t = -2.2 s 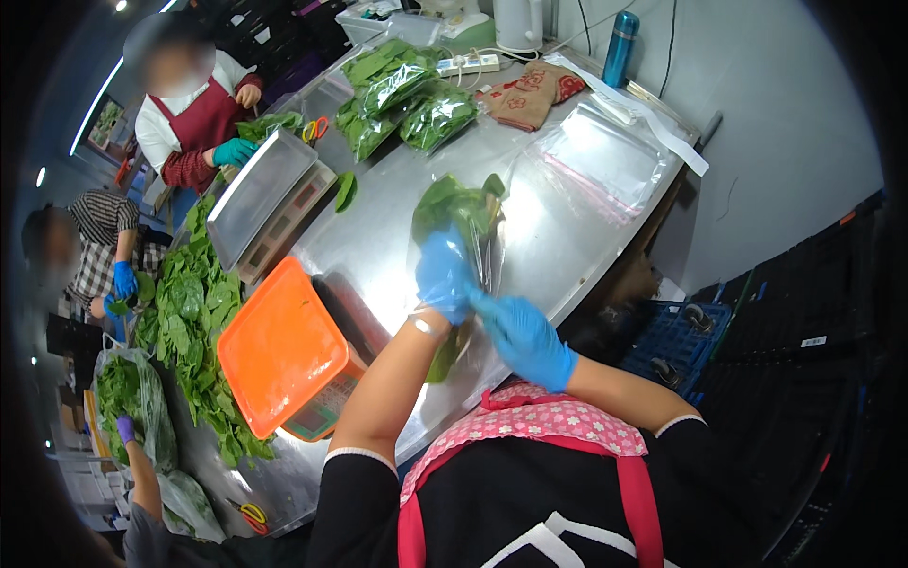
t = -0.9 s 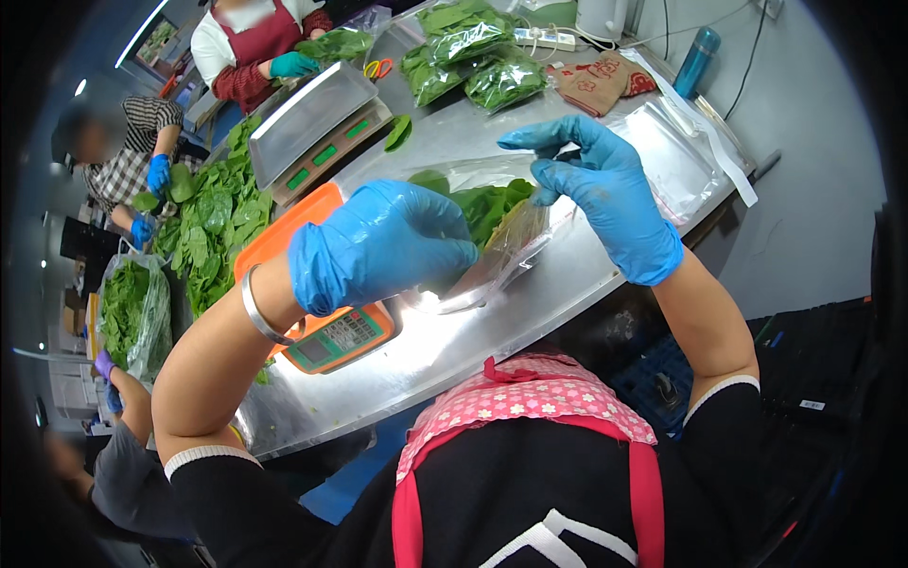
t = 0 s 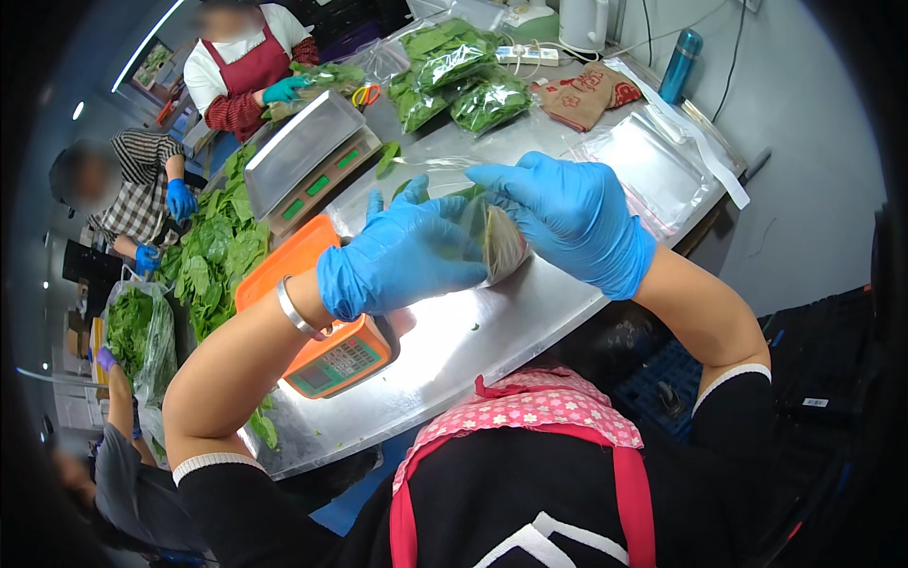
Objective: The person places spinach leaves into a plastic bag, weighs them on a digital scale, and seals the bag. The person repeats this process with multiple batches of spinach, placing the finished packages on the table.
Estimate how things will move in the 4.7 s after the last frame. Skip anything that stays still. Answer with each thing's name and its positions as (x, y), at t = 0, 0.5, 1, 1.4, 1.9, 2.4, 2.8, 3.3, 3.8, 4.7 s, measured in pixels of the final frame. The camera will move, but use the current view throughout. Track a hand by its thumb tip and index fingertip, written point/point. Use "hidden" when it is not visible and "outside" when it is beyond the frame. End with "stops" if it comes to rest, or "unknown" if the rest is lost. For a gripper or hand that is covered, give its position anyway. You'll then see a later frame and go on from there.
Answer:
clear plastic bag of spinach: (485, 227) (474, 211) (521, 224) (529, 232) (502, 240) (524, 199) (524, 204) (529, 240) (528, 240) (539, 243)
brown wrapping sheet: (501, 241) (477, 216) (508, 213) (338, 66) (427, 207) stops
left hand: (479, 287)/(475, 263) (425, 208)/(428, 200) (462, 202)/(487, 176) (296, 198)/(293, 156) (435, 220)/(441, 211) (415, 70)/(413, 68) (488, 320)/(468, 313) (493, 292)/(483, 295) (490, 324)/(490, 330) (498, 349)/(503, 353)
right hand: (512, 200)/(477, 171) (498, 154)/(466, 131) (575, 208)/(541, 170) (610, 220)/(579, 193) (593, 240)/(569, 211) (624, 57)/(581, 38) (610, 298)/(597, 276) (514, 209)/(518, 166) (556, 164)/(557, 149) (623, 238)/(633, 207)

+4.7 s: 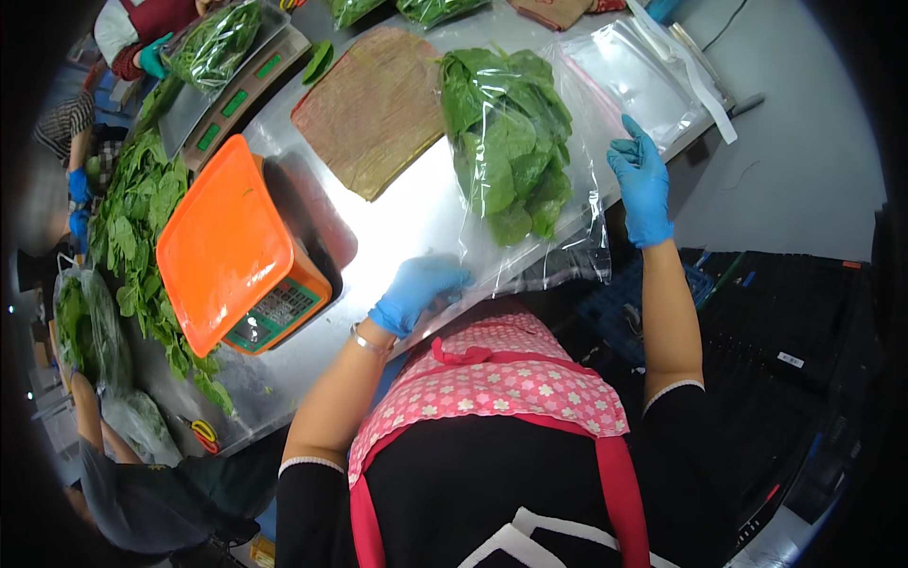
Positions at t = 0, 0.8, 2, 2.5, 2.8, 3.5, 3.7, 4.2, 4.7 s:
clear plastic bag of spinach: (508, 149) (508, 154) (504, 136) (502, 140) (499, 144) (499, 134) (502, 133) (424, 182) (441, 211)
left hand: (460, 275)/(465, 279) (458, 263)/(462, 267) (443, 191)/(463, 198) (430, 174)/(444, 186) (429, 171)/(441, 189) (463, 170)/(422, 148) (465, 175)/(437, 141) (327, 185)/(394, 168) (364, 204)/(391, 195)
right hand: (611, 153)/(625, 121) (494, 317)/(464, 289) (579, 186)/(559, 197) (572, 187)/(558, 201) (612, 161)/(606, 151) (552, 143)/(580, 102) (544, 136)/(550, 120) (416, 244)/(378, 182) (468, 169)/(464, 167)

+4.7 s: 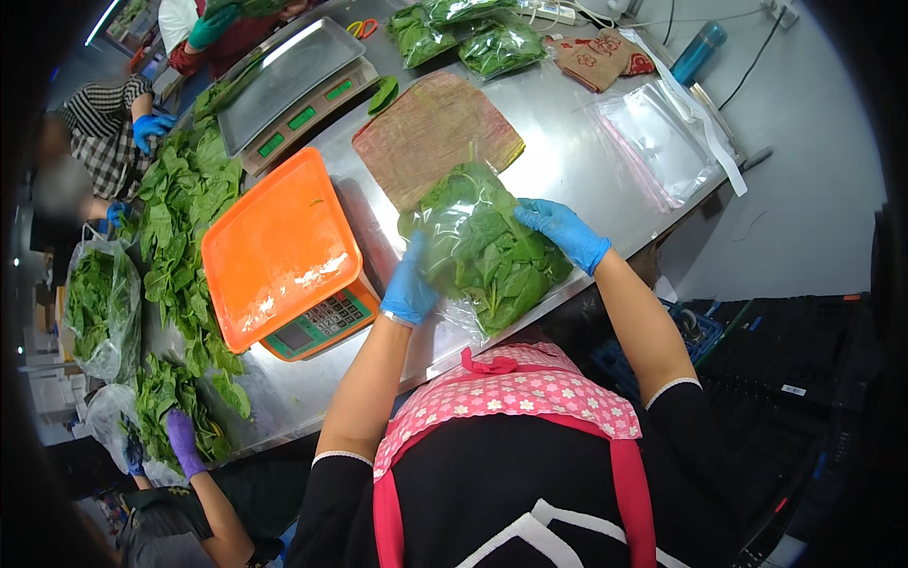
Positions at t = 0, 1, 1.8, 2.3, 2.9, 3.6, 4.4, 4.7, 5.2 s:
clear plastic bag of spinach: (485, 248) (568, 141) (592, 100) stops
left hand: (417, 234)/(441, 230) (471, 228)/(475, 215) (445, 317)/(453, 299) (326, 390)/(335, 379) (322, 384)/(335, 385) (324, 381)/(339, 393) (170, 278)/(143, 266) (205, 302)/(191, 265) (206, 303)/(189, 272)
right hand: (516, 212)/(509, 211) (604, 113)/(594, 109) (470, 227)/(476, 168) (514, 243)/(518, 191) (502, 246)/(509, 196) (515, 213)/(519, 183) (456, 236)/(457, 216) (492, 256)/(497, 239) (515, 258)/(515, 246)

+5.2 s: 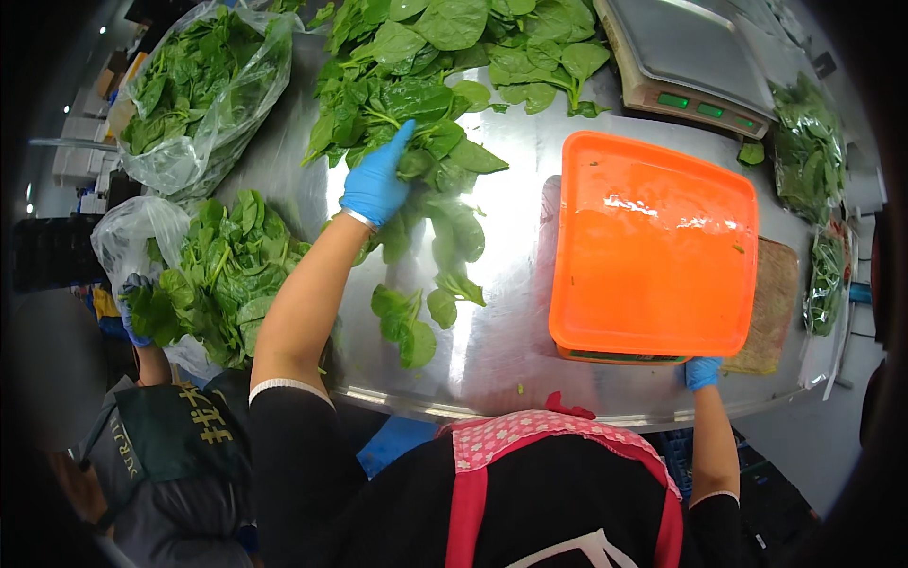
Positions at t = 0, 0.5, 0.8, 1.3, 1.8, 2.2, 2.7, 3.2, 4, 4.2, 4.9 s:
bunch of spinach leaves: (426, 142) (356, 141) (717, 144) (646, 264) (649, 237) stops
handful of spinach leaves: hidden hidden hidden hidden (422, 37) (429, 25) (433, 38) (426, 68) (787, 226) (700, 283) (689, 251)
left hand: (411, 178)/(412, 122) (369, 137)/(376, 68) (709, 231)/(819, 211) (648, 335)/(719, 204) (428, 89)/(401, 25) (403, 47)/outside (397, 59)/(424, 18) (366, 68)/(415, 36) (743, 182)/(820, 145) (662, 254)/(730, 234) (705, 265)/(743, 155)
right hand: (706, 335)/(708, 323) (697, 310)/(707, 296) (694, 306)/(703, 293) (695, 309)/(703, 295) (704, 321)/(706, 308) (705, 332)/(705, 319) (705, 326)/(706, 314) (700, 311)/(702, 299) (686, 302)/(697, 281) (683, 300)/(695, 276) (690, 296)/(698, 278)

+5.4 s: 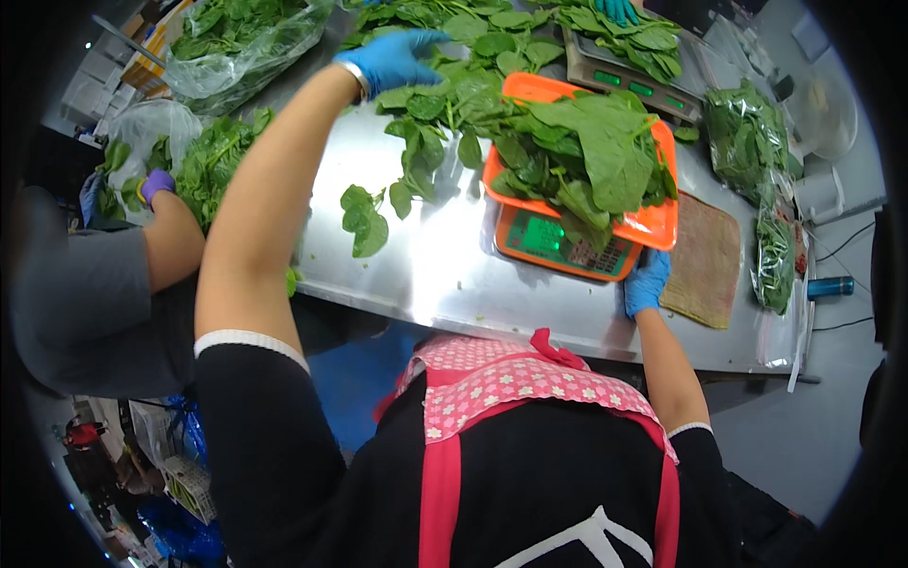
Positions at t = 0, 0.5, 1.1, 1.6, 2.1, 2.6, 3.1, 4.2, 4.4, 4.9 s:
handful of spinach leaves: hidden (459, 92) (422, 64) (631, 47) (611, 155) stops
spinach sprig: hidden hidden hidden hidden hidden hidden hidden (443, 106) (405, 76) (544, 44)
left hand: (438, 79)/(451, 40) (467, 116)/(429, 71) (384, 54)/(396, 40) (542, 34)/(579, 3) (577, 102)/(599, 42) (511, 85)/(525, 55) (407, 143)/(409, 117) (432, 104)/(436, 92) (390, 75)/(393, 67) (487, 36)/(481, 23)
right hand: (637, 253)/(646, 234) (636, 261)/(646, 247) (635, 260)/(642, 246) (637, 256)/(642, 239) (634, 250)/(640, 234) (638, 252)/(647, 235) (637, 254)/(642, 241) (663, 295)/(683, 270) stops

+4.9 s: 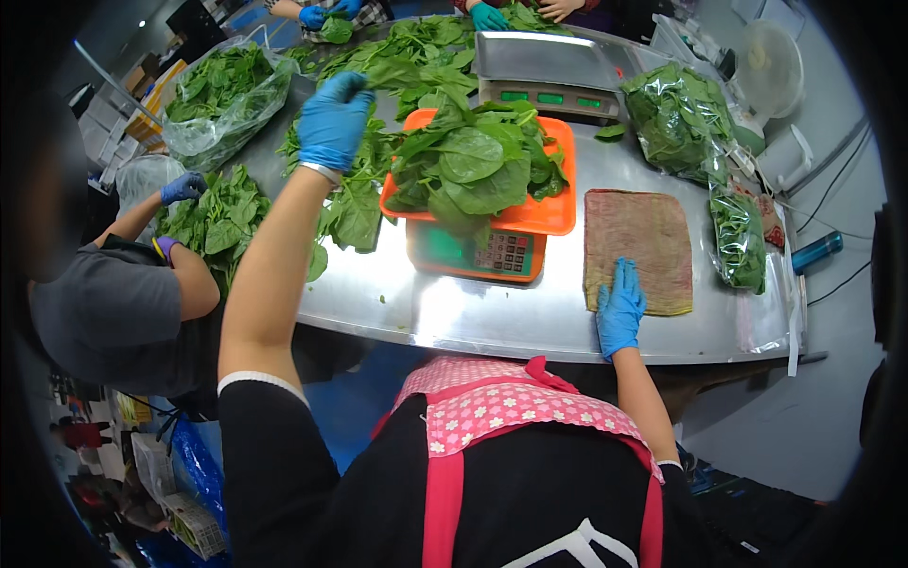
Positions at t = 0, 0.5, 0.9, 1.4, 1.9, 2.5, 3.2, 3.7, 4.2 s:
bunch of spinach leaves: (472, 168) (472, 168) (472, 168) (472, 168) (471, 167) (475, 165) (469, 127) (620, 154) (622, 268)
spinach sprig: (404, 82) (473, 87) (477, 137) (477, 137) hidden hidden hidden hidden hidden
left hand: (365, 88)/(363, 79) (396, 94)/(396, 81) (334, 145)/(340, 93) (385, 115)/(383, 83) (449, 146)/(451, 103) (458, 156)/(481, 115) (474, 101)/(498, 109) (623, 108)/(636, 116) (631, 268)/(634, 262)
right hand: (604, 289)/(623, 260) (602, 290)/(622, 262) (603, 289)/(622, 260) (603, 298)/(615, 267) (532, 163)/(572, 157) (498, 179)/(524, 172) (486, 123)/(503, 110) (657, 152)/(653, 133) (629, 282)/(637, 267)

